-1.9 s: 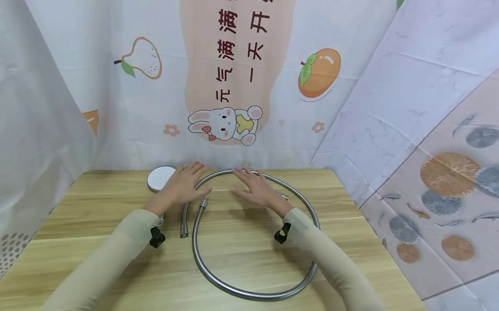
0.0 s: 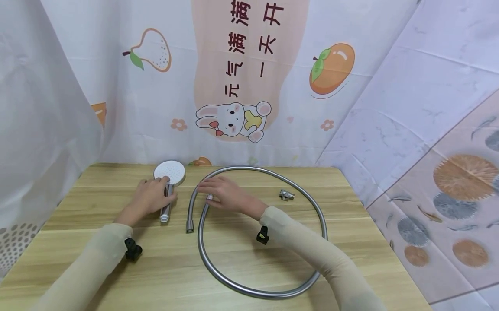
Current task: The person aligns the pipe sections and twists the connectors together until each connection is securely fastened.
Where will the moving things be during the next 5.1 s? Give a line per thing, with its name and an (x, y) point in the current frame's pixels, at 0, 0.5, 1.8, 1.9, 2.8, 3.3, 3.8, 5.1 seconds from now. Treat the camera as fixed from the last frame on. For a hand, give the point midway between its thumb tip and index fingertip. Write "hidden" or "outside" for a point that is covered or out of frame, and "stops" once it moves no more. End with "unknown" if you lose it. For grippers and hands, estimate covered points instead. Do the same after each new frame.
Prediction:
chrome shower head with white face: (168, 183) (168, 184) (172, 180) (171, 180) (170, 180) (171, 181) (174, 181) (183, 160)
left hand: (167, 187) (161, 187) (169, 192) (169, 192) (166, 189) (166, 190) (167, 190) (182, 177)
right hand: (196, 197) (190, 201) (184, 221) (183, 222) (185, 207) (196, 174) (219, 141) (230, 134)

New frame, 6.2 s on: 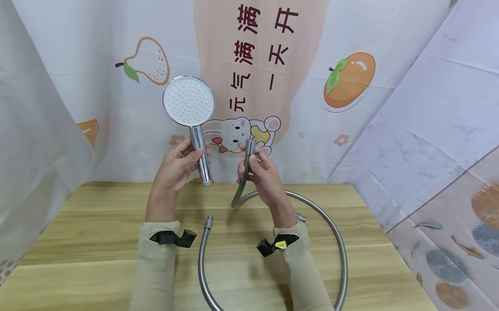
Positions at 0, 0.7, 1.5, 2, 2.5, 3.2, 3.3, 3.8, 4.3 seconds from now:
chrome shower head with white face: (194, 124) (189, 122) (173, 124) (156, 123) (154, 123) (165, 125) stops
flexible metal shower hose: (342, 244) (341, 242) (334, 238) (342, 236) (353, 236) stops
left hand: (198, 141) (194, 138) (184, 137) (170, 135) (172, 132) (182, 133) stops
right hand: (243, 151) (228, 166) (214, 188) (198, 194) (223, 176) (222, 183) stops

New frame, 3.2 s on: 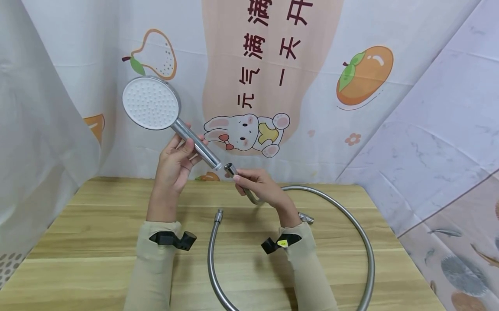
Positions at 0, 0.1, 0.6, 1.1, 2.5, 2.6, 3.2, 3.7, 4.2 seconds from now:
flexible metal shower hose: (367, 242) (368, 242) (368, 242) (368, 243) (372, 244) (375, 248) stops
left hand: (188, 130) (188, 130) (191, 130) (191, 130) (197, 139) (197, 139) (193, 138) (189, 135) (190, 134)

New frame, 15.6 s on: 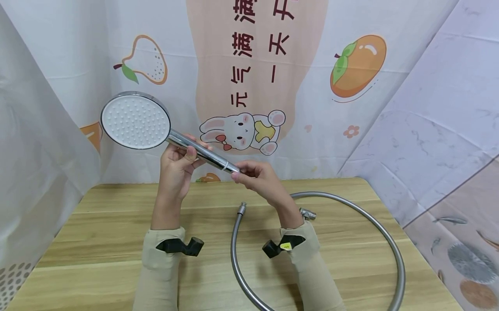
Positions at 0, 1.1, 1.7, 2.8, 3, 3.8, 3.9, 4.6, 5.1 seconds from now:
right hand: (229, 175) (230, 174) (230, 169) (230, 162) (231, 166) (231, 168) (231, 168) (230, 167) (232, 171)

